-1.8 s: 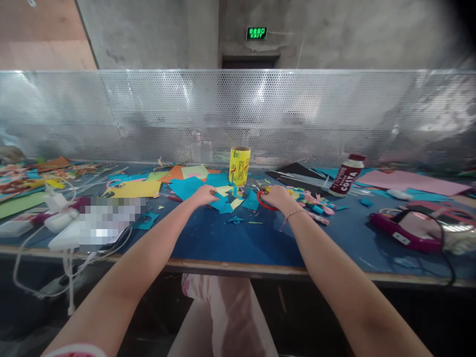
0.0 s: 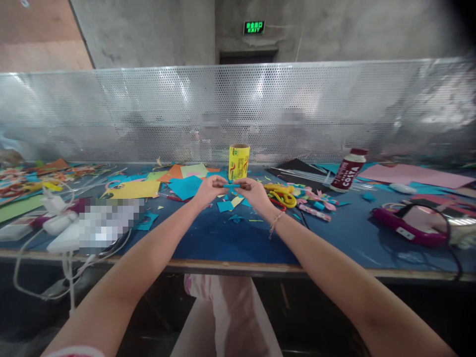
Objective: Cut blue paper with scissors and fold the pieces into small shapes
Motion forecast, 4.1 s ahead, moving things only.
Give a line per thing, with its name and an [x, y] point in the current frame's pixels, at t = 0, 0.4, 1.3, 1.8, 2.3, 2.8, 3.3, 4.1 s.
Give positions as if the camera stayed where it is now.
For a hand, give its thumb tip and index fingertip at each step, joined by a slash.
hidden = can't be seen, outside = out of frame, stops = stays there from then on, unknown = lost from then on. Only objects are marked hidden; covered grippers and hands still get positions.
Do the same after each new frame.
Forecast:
red-handled scissors: hidden hidden hidden hidden [267, 198] [253, 180] [239, 200] [237, 198]
small blue paper piece: [232, 185] [231, 187] [232, 186] [229, 187] [213, 179] [208, 174] stops
left hand: [230, 191]/[226, 184] [232, 193]/[229, 187] [231, 188]/[228, 187] [231, 195]/[227, 190] [221, 183]/[211, 183] [216, 177]/[209, 178] [215, 173]/[208, 177] [217, 174]/[212, 178]
right hand: [233, 189]/[232, 184] [233, 188]/[232, 188] [233, 187]/[230, 184] [231, 184]/[227, 174] [275, 204]/[273, 201] [245, 180]/[250, 184] [227, 194]/[233, 198] [225, 193]/[235, 202]

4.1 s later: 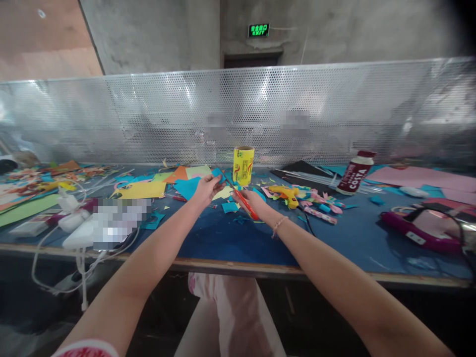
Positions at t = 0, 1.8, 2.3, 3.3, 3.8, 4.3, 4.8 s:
red-handled scissors: [242, 199] [247, 195] [269, 201] [275, 202] stops
small blue paper piece: [217, 175] [224, 180] [227, 182] [238, 187] [236, 187] [233, 187] [235, 190]
left hand: [222, 176]/[218, 179] [228, 181]/[222, 183] [227, 186]/[226, 182] [236, 192]/[234, 194] [239, 189]/[235, 189] [231, 192]/[235, 185] [232, 191]/[233, 186]
right hand: [230, 194]/[240, 204] [236, 188]/[243, 199] [269, 191]/[273, 190] [236, 191]/[244, 196] [236, 193]/[240, 195] [235, 191]/[237, 189] [241, 190]/[240, 185]

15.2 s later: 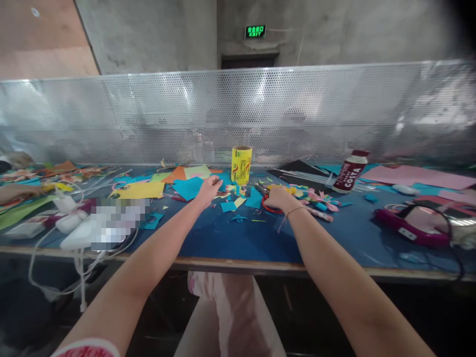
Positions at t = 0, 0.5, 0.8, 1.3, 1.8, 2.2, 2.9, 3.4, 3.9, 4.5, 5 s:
red-handled scissors: [269, 202] [262, 183] [251, 196] [250, 197] [249, 195] [248, 195] [254, 197] [274, 202] stops
small blue paper piece: [222, 180] [223, 181] [224, 179] [224, 178] [224, 179] [224, 180] [225, 180] [231, 187] stops
left hand: [224, 180]/[221, 183] [223, 179]/[222, 184] [225, 178]/[224, 182] [225, 179]/[226, 182] [225, 179]/[225, 183] [224, 179]/[224, 182] [226, 178]/[225, 181] [231, 184]/[228, 183] [233, 186]/[231, 187] [234, 190]/[233, 189] [232, 190]/[229, 187]
right hand: [267, 199]/[269, 194] [256, 188]/[262, 179] [240, 193]/[239, 192] [238, 196]/[239, 199] [238, 196]/[240, 200] [236, 196]/[241, 200] [246, 193]/[250, 193] [234, 191]/[234, 194] [232, 191]/[239, 198] [234, 191]/[242, 196] [237, 189]/[237, 187]

